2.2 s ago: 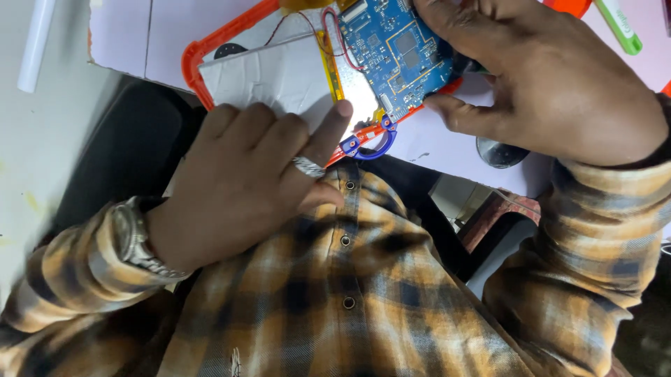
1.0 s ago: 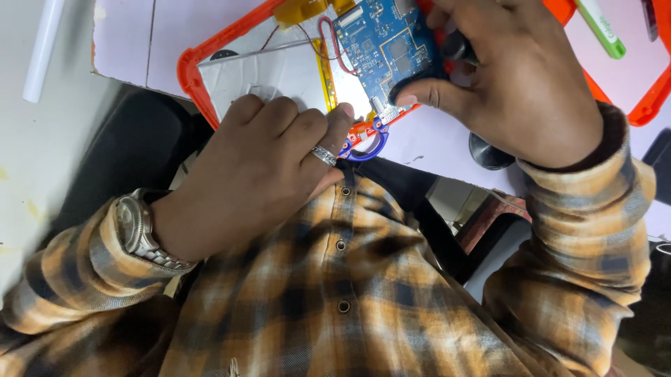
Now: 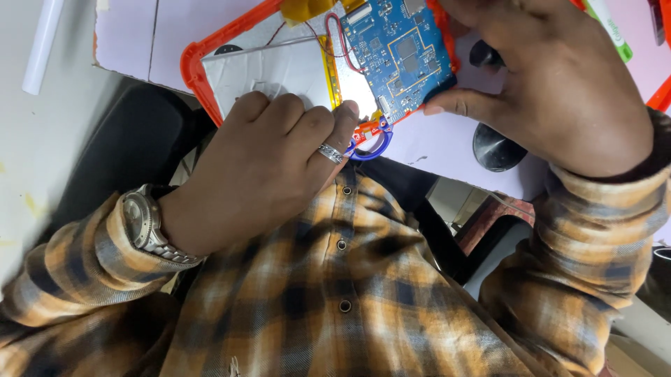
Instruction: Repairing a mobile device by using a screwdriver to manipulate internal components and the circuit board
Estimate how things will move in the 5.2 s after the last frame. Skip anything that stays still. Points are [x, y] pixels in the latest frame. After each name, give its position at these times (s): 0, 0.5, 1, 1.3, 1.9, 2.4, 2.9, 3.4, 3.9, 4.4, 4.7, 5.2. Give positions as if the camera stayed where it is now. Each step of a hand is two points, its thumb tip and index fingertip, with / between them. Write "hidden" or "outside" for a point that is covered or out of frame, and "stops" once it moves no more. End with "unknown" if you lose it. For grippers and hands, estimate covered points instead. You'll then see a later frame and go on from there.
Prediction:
green and black screwdriver: [485, 54] [485, 49] [474, 56] [545, 34] [504, 107] [502, 97] [496, 97] [494, 93] [492, 90] [491, 85] stops
opened orange tablet with blue circuit board: [331, 69] [333, 69] [333, 67] [330, 64] [316, 67] stops
flat silver battery: [270, 78] [274, 78] [274, 77] [273, 78] [267, 83] [266, 82] [266, 81] [269, 81] [267, 72] [262, 66] stops
left hand: [342, 144]/[349, 107] [330, 139]/[353, 108] [331, 134]/[352, 108] [331, 139]/[354, 108] [337, 136]/[340, 114] [335, 133]/[342, 110] [336, 135]/[343, 110] [329, 126]/[342, 107] [332, 136]/[325, 148] [328, 133]/[327, 150] [337, 131]/[326, 150] [336, 127]/[326, 150]
right hand: [429, 114]/[452, 6] [426, 108]/[437, 7] [425, 120]/[433, 10] [484, 44]/[521, 41] [475, 116]/[468, 97] [482, 96]/[471, 87] [457, 104]/[455, 91] [465, 96]/[455, 89] [454, 89]/[449, 88] stops

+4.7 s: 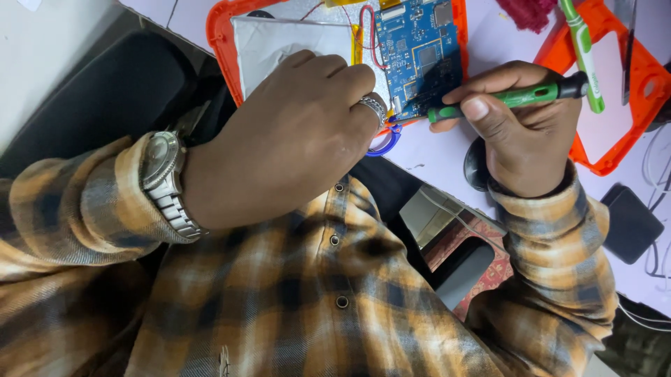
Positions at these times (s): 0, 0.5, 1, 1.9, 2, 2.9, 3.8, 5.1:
green and black screwdriver: [497, 102] [501, 102] [499, 102] [502, 101] [507, 99] [511, 167] [438, 157] [396, 138]
opened orange tablet with blue circuit board: [342, 52] [343, 55] [343, 57] [348, 61] [346, 64] [347, 68] [342, 62] [332, 46]
flat silver battery: [296, 44] [298, 45] [299, 46] [304, 66] [302, 72] stops
left hand: [354, 123]/[341, 140] [353, 119]/[340, 140] [354, 121]/[342, 139] [374, 149]/[363, 151] [371, 149]/[367, 149] [390, 188]/[384, 133] [351, 165]/[372, 131] [306, 141]/[316, 167]
right hand: [465, 99]/[461, 94] [469, 98]/[460, 97] [459, 97]/[459, 99] [465, 99]/[460, 96] [479, 92]/[473, 95] [488, 158]/[472, 148] [390, 142]/[416, 133] [379, 133]/[379, 122]

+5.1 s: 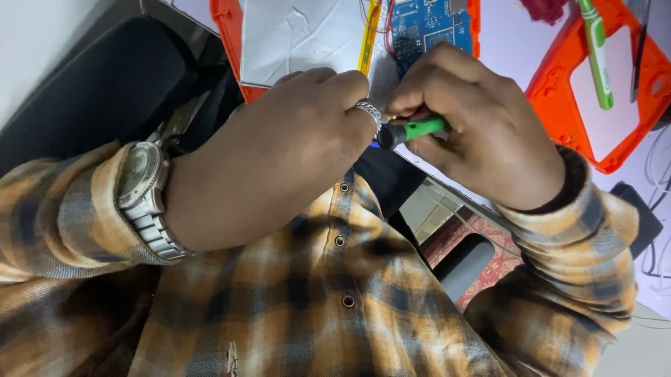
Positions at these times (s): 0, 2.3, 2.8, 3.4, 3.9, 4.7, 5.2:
green and black screwdriver: [414, 129] [536, 38] [521, 39] [518, 18] outside [449, 193] [476, 204]
opened orange tablet with blue circuit board: [351, 31] [364, 52] [364, 47] [366, 36] [394, 43] stops
flat silver battery: [306, 37] [313, 40] [314, 44] [312, 31] [323, 44] stops
left hand: [320, 131]/[330, 157] [360, 147]/[359, 144] [372, 140]/[391, 121] [397, 149]/[405, 111] [404, 66]/[448, 16] [399, 136]/[398, 140] [428, 177]/[424, 194]
right hand: [396, 123]/[397, 112] [585, 21]/outside [517, 47]/[561, 17] [532, 13]/outside [637, 89]/[625, 95] [448, 129]/[428, 123] [476, 148]/[465, 141]

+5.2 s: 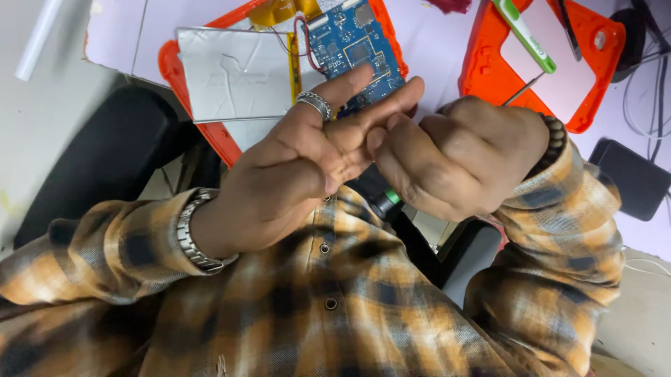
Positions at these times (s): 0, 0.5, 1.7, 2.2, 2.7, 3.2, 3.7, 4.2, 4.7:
green and black screwdriver: [398, 193] [446, 130] [561, 60] [521, 72] [487, 68] [482, 66] [490, 64] [457, 111] [441, 105]
opened orange tablet with blue circuit board: [291, 73] [291, 73] [299, 81] [302, 81] [302, 82] [301, 83] [298, 82] stops
left hand: [347, 175]/[331, 190] [365, 180]/[352, 140] [351, 181]/[336, 140] [353, 171]/[336, 137] [352, 174]/[336, 146] [351, 174]/[335, 143] [351, 173]/[333, 142] [351, 173]/[337, 141] [354, 177]/[330, 142]
right hand: [387, 143]/[377, 139] [435, 133]/[425, 120] [606, 54]/[567, 35] [587, 47]/[554, 63] [523, 30]/[592, 7] [516, 34]/[572, 8] [534, 43]/[578, 20] [471, 118]/[517, 68] [454, 108]/[490, 69]

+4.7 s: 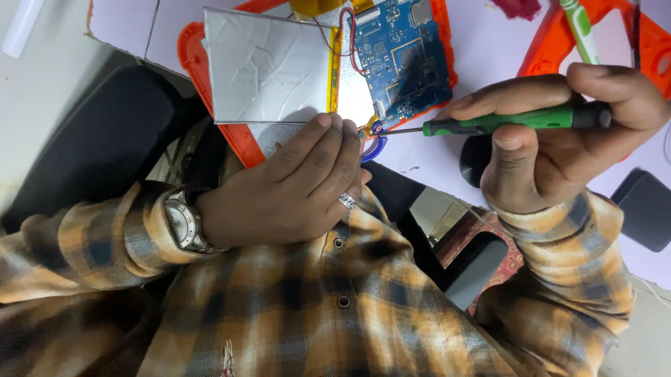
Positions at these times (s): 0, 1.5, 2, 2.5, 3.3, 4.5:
green and black screwdriver: [501, 123] [494, 161] [493, 167] [489, 167] [494, 158] [431, 155]
left hand: [376, 182]/[353, 139] [374, 163]/[355, 140] [362, 141]/[332, 159] [364, 142]/[337, 156] [373, 181]/[360, 141] [374, 181]/[362, 142]
right hand: [515, 128]/[576, 90] [521, 170]/[560, 138] [525, 188]/[583, 158] [516, 188]/[580, 160] [566, 146]/[468, 148] [468, 192]/[446, 146]

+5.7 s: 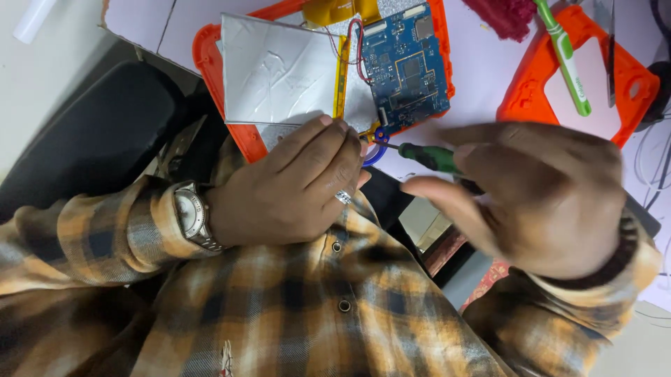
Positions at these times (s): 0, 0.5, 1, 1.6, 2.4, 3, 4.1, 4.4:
green and black screwdriver: [442, 159] [460, 157] [444, 165] [453, 165] [467, 156] [468, 154] [457, 159] [472, 157]
left hand: [376, 179]/[363, 147] [377, 177]/[364, 149] [356, 161]/[361, 144] [362, 156]/[366, 142] [360, 155]/[354, 157] [361, 158]/[349, 162] [356, 158]/[343, 165] [358, 155]/[343, 164]
right hand: [405, 187]/[472, 177] [446, 159]/[470, 159] [435, 180]/[455, 182] [449, 172]/[479, 183] [466, 163]/[487, 144] [469, 160]/[493, 139] [465, 175]/[480, 155] [479, 168]/[497, 143]

